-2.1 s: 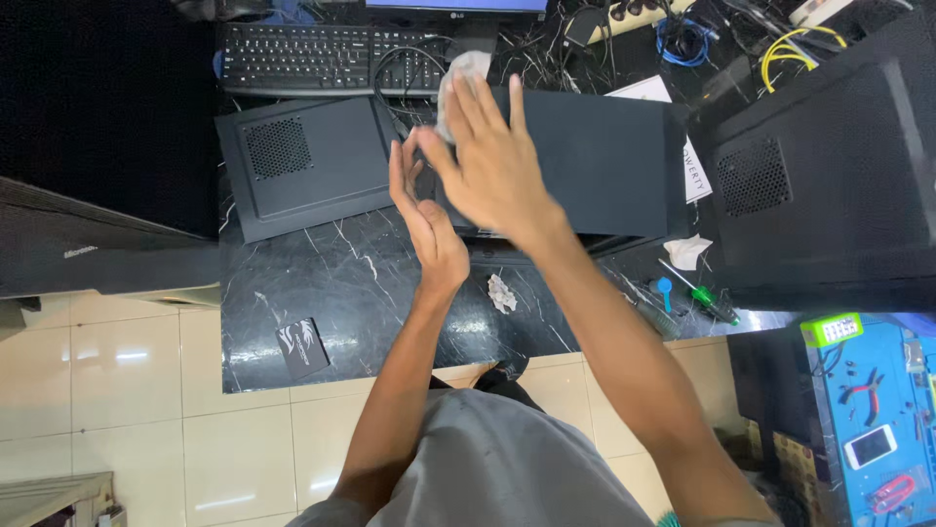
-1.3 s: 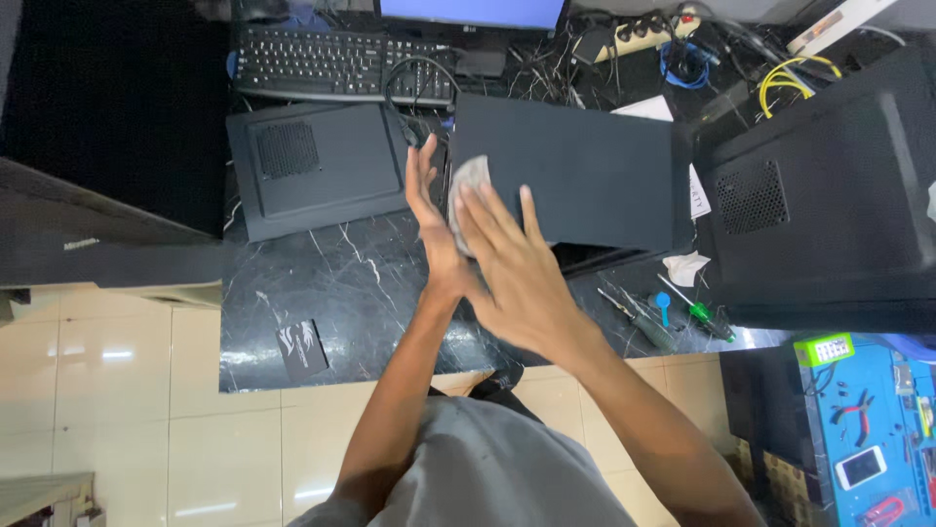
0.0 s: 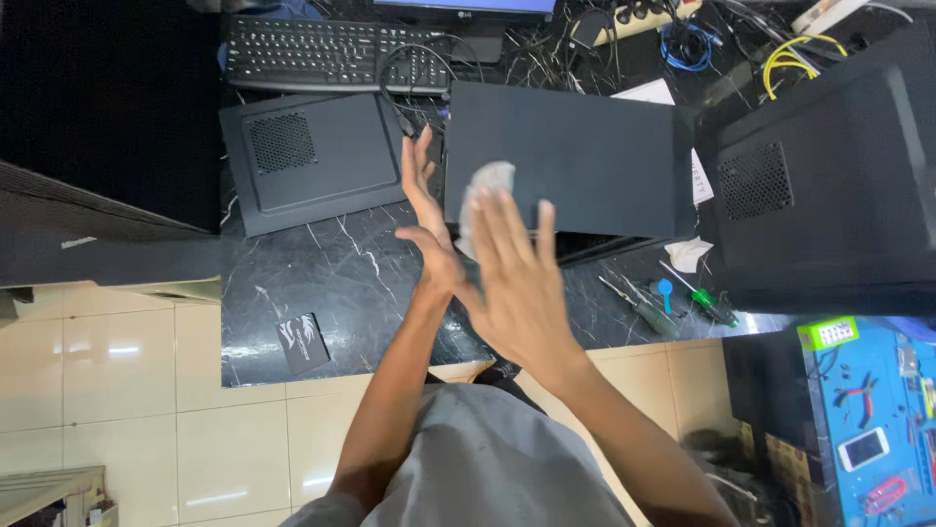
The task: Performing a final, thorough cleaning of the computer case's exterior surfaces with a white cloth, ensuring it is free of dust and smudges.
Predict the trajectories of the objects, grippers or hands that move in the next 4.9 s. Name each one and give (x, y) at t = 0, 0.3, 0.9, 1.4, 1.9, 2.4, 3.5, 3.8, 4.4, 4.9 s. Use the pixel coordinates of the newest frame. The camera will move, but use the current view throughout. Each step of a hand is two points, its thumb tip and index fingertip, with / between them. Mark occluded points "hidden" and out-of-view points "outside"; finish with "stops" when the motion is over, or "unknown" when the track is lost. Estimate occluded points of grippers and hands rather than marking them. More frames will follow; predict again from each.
grayish-white wiping cloth: (486, 198) (659, 148) (652, 158) (549, 188) (493, 149) (577, 106) (649, 211) (482, 133) (636, 163) (646, 110)
left hand: (400, 249)/(403, 145) (438, 206)/(408, 145) (442, 198)/(415, 146) (441, 198)/(415, 147) (444, 195)/(416, 148) (443, 197)/(419, 148) (441, 196)/(423, 145) (446, 195)/(424, 147) (442, 197)/(429, 149) (433, 183)/(425, 137)
right hand: (447, 294)/(471, 215) (614, 184)/(654, 147) (592, 210)/(626, 172) (503, 266)/(535, 203) (440, 221)/(474, 160) (506, 153)/(552, 112) (572, 278)/(635, 214) (441, 198)/(468, 143) (571, 218)/(626, 163) (639, 137)/(647, 90)

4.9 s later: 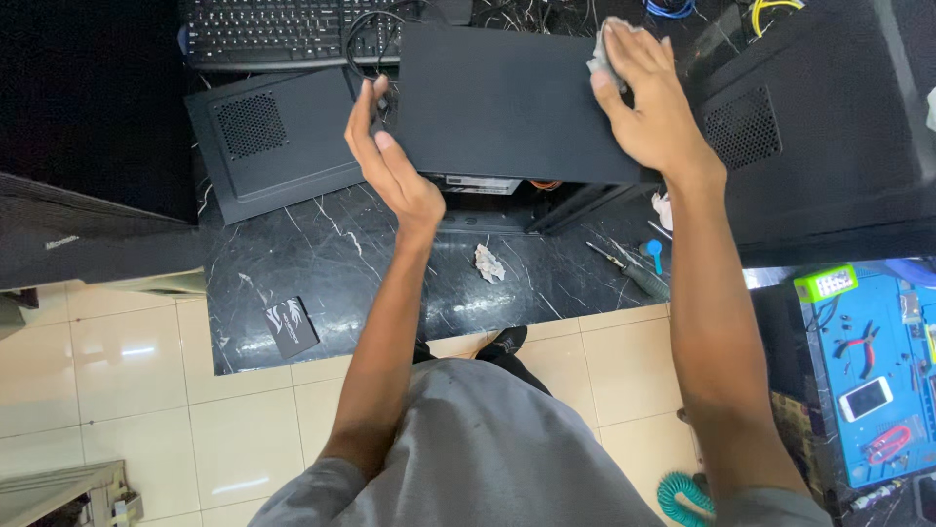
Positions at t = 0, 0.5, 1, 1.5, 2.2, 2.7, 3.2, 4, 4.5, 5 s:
black computer case: (519, 111) (509, 129) (513, 121) (505, 121) (505, 121) (522, 134) (515, 135) (489, 170) (488, 153) (488, 153)
grayish-white wiping cloth: (604, 53) (623, 117) (503, 130) (514, 127) (492, 127) (546, 106) (557, 155) (454, 97) (528, 42) (564, 200)
crumpled white tissue: (488, 263) (488, 263) (488, 263) (459, 260) (359, 221) (370, 220) stops
left hand: (378, 144)/(365, 95) (363, 86)/(354, 33) (384, 143)/(366, 124) (462, 277)/(462, 254) (415, 194)/(397, 182) (540, 243)/(484, 220) (553, 299)/(481, 260) (491, 342)/(434, 264) (556, 285)/(460, 248) (518, 190)/(457, 169)
right hand: (597, 81)/(605, 31) (591, 153)/(617, 111) (474, 227)/(493, 142) (485, 218)/(502, 134) (467, 220)/(472, 132) (591, 171)/(554, 117) (617, 205)/(566, 168) (485, 181)/(452, 132) (566, 108)/(538, 51) (617, 293)/(576, 207)

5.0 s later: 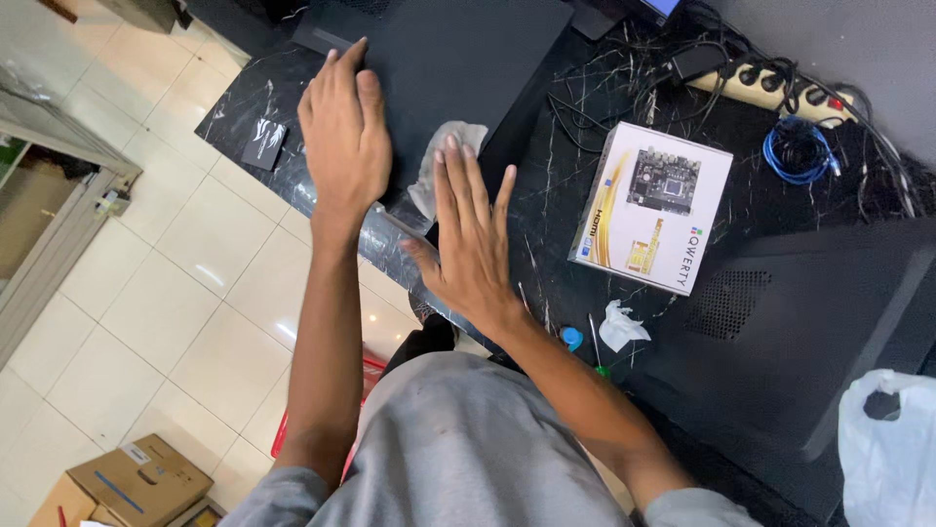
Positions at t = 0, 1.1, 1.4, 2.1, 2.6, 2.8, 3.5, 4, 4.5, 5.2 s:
grayish-white wiping cloth: (446, 161) (423, 100) (430, 139) (337, 169) (382, 133) (382, 133) (382, 133) (382, 133) (382, 133) hidden
crumpled white tissue: (378, 114) (378, 114) (378, 114) (378, 114) (378, 114) (378, 114) (378, 114) (384, 103) (389, 115) (271, 71)
left hand: (365, 82)/(367, 52) (319, 91)/(359, 52) (260, 175)/(288, 146) (297, 170)/(312, 182) (296, 135)/(309, 139) (289, 118)/(302, 120) (344, 160)/(330, 109) (366, 146)/(393, 102) (390, 117)/(388, 111) (275, 89)/(264, 56)
right hand: (398, 250)/(437, 164) (400, 161)/(399, 123) (426, 161)/(408, 143) (330, 175)/(322, 163) (266, 157)/(273, 127) (229, 158)/(239, 126) (508, 166)/(509, 161) (326, 90)/(330, 56) (298, 87)/(304, 52) (260, 107)/(267, 36)

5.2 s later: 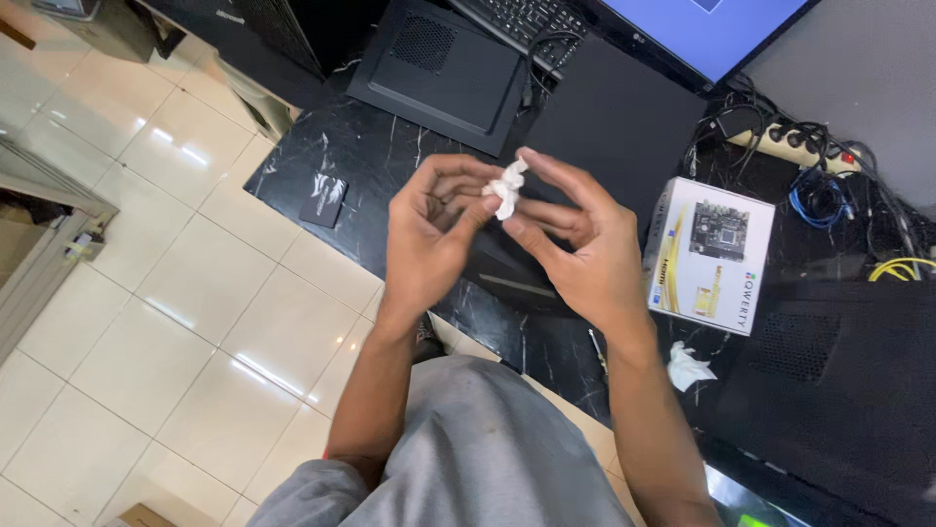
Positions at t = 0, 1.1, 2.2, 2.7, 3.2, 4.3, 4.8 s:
crumpled white tissue: (506, 187) (593, 303) (539, 283) (506, 219) (513, 162) (583, 118) (607, 65)
left hand: (503, 203)/(494, 172) (479, 236)/(485, 197) (448, 213)/(495, 196) (447, 212)/(492, 190) (447, 214)/(495, 197) (444, 217)/(490, 196) (445, 214)/(498, 192)
right hand: (505, 227)/(524, 162) (636, 321)/(604, 320) (581, 300)/(553, 311) (553, 247)/(520, 250) (549, 180)/(530, 187) (612, 119)/(599, 138) (629, 69)/(608, 74)

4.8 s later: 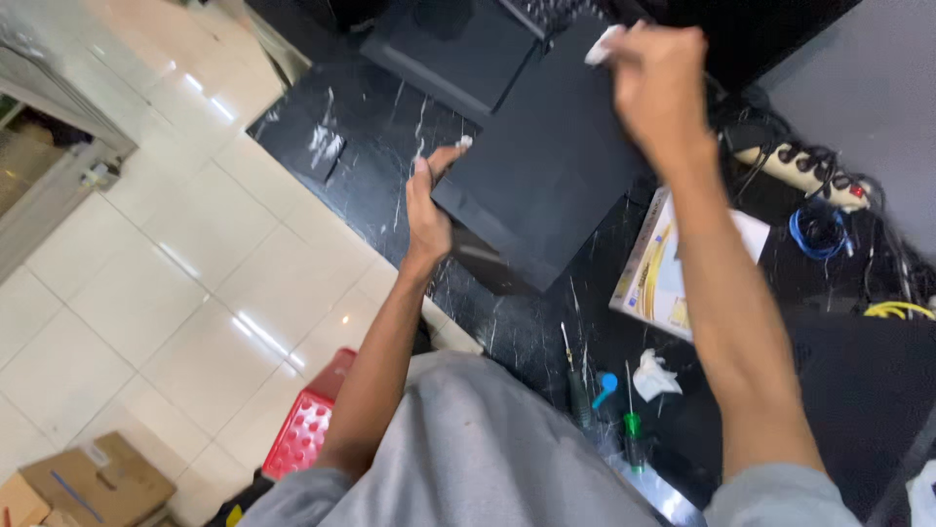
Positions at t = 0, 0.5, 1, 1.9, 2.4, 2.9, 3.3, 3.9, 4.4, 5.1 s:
black computer case: (548, 161) (548, 161) (548, 161) (576, 156) (573, 154) (580, 153) (570, 146) (566, 149) stops
crumpled white tissue: (604, 45) (500, 119) (588, 25) (586, 124) (548, 223) (456, 185) (479, 229) (485, 244) (544, 282) (597, 202)
right hand: (616, 44)/(596, 49) (519, 142)/(488, 153) (599, 43)/(578, 37) (583, 131)/(575, 145) (571, 229)/(548, 228) (480, 198)/(450, 209) (506, 239)/(477, 245) (506, 259)/(483, 256) (566, 301)/(536, 302) (619, 227)/(596, 222)

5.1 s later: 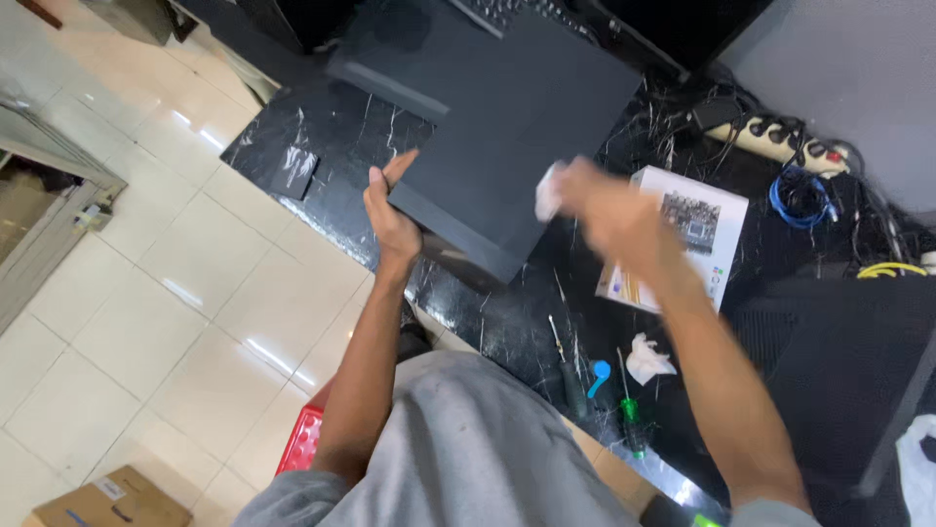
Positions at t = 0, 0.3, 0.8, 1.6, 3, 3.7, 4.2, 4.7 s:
black computer case: (515, 146) (514, 148) (515, 140) (507, 150) (516, 139) (501, 140) (501, 140) (532, 158)
crumpled white tissue: (550, 190) (590, 145) (499, 225) (543, 30) (484, 204) (364, 164) (356, 156) (343, 142)
left hand: (370, 180)/(420, 156) (370, 178)/(422, 157) (369, 177)/(420, 156) (366, 176)/(424, 157) (382, 169)/(425, 162) (322, 190)/(337, 165) (363, 152)/(376, 147) (498, 296)/(385, 223)
right hand: (574, 213)/(552, 210) (610, 159)/(584, 159) (514, 241)/(497, 241) (543, 46)/(528, 46) (489, 216)/(463, 209) (356, 167)/(347, 152) (418, 123)/(448, 108) (644, 67)/(635, 60)

